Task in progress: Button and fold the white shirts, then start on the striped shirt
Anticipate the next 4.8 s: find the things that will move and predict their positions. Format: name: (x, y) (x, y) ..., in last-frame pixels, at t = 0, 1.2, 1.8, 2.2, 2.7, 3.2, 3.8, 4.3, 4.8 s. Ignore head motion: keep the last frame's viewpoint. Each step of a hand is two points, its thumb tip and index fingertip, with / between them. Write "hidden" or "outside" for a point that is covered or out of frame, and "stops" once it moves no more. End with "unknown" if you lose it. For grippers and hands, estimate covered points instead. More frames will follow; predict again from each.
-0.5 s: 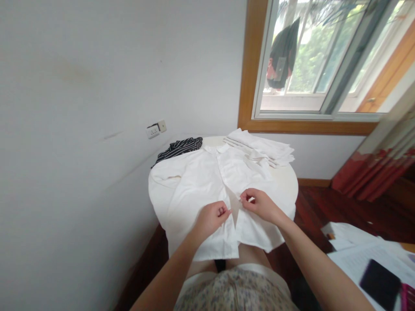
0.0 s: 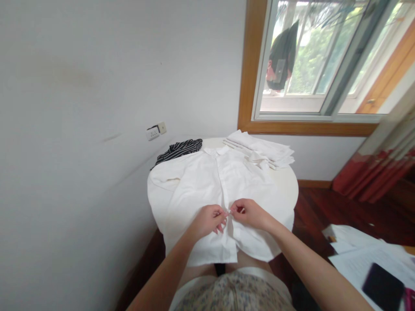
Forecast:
right hand: (234, 215)/(232, 219) (231, 218)/(228, 218) (228, 218)/(228, 218) (227, 220)/(233, 221) (226, 217)/(228, 222) (225, 211)/(227, 219) stops

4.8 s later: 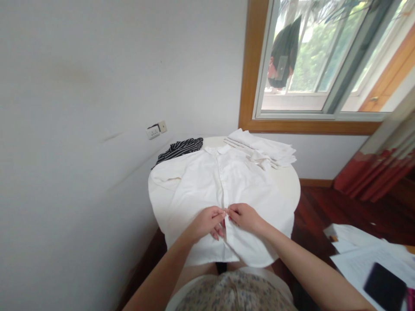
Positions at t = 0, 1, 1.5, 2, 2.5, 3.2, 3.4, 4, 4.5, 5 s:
left hand: (229, 215)/(225, 219) (217, 197)/(215, 186) (212, 187)/(214, 182) (214, 203)/(216, 190) (216, 172)/(218, 167) (220, 170)/(222, 166) stops
right hand: (227, 211)/(231, 222) (232, 189)/(231, 180) (238, 193)/(238, 180) (243, 209)/(241, 190) (226, 173)/(225, 167) (224, 177)/(225, 169) (225, 175)/(226, 168) (239, 170)/(246, 166) (227, 168)/(231, 163) (237, 165)/(241, 161)

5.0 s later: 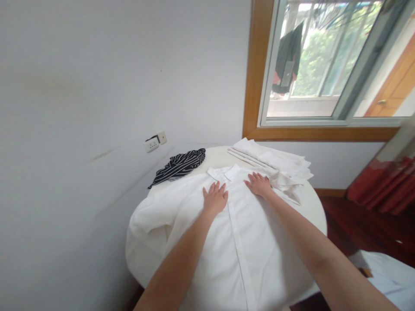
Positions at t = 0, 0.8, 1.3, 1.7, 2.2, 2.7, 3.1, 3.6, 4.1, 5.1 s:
left hand: (227, 192)/(225, 184) (203, 186)/(202, 182) (207, 186)/(203, 179) (217, 189)/(213, 181) (206, 188)/(206, 181) unknown
right hand: (246, 181)/(249, 175) (235, 187)/(238, 180) stops

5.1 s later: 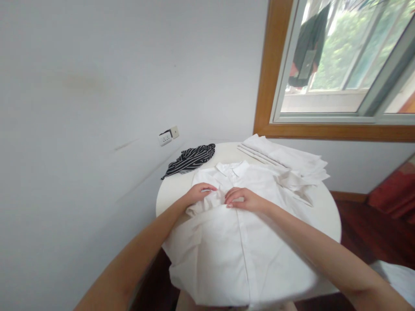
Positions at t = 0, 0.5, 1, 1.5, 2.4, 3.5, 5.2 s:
left hand: (212, 192)/(216, 190) (212, 192)/(217, 191) (208, 190)/(213, 190) (210, 191)/(213, 190) (208, 190)/(213, 188) (194, 179)/(192, 177) (197, 170)/(193, 172)
right hand: (229, 208)/(226, 207) (232, 214)/(231, 205) (199, 222)/(203, 218) (208, 205)/(208, 205) (269, 214)/(268, 219) (281, 249)/(268, 242) (337, 243)/(321, 243)

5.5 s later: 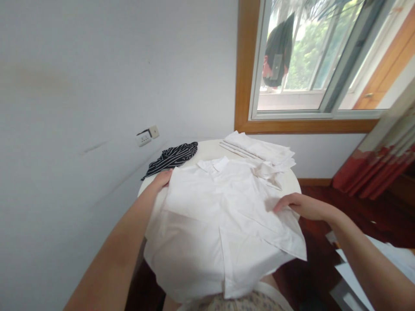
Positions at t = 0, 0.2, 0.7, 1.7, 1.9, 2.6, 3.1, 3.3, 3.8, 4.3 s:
left hand: (176, 170)/(173, 178) (176, 174)/(172, 183) (172, 189)/(168, 200) (174, 191)/(165, 189) (175, 180)/(177, 180) (185, 181)/(182, 174) (182, 181)/(184, 176) (191, 176)/(195, 170) (201, 176)/(198, 171) (201, 167)/(203, 164)
right hand: (290, 209)/(276, 213) (271, 200)/(254, 204) (199, 183)/(195, 179) (181, 167)/(181, 165) (190, 180)/(187, 181) (201, 204)/(200, 192) (231, 218)/(224, 203) (233, 219)/(226, 203) (231, 216)/(225, 203) (210, 175)/(208, 167)

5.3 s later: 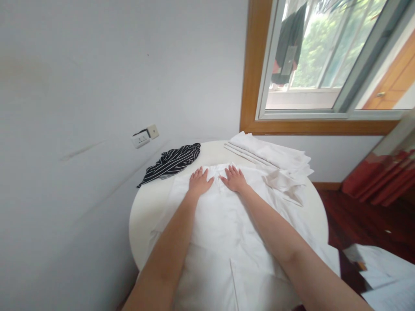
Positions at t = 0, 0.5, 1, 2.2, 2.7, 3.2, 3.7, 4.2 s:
white button-up shirt: (231, 232) (230, 232) (230, 230) (234, 237) (233, 238) (235, 244) stops
left hand: (213, 178)/(207, 170) (214, 179)/(213, 172) (218, 180)/(219, 172) (227, 203)/(230, 189) (220, 213)/(222, 203) (220, 213)/(221, 203) (232, 207)/(227, 195) (227, 186)/(228, 180)
right hand: (221, 177)/(226, 169) (221, 177)/(227, 168) (222, 177)/(225, 169) (282, 186)/(278, 174) (302, 187)/(305, 185) (307, 157)/(303, 154) (284, 185)/(279, 182) (291, 196)/(282, 183)

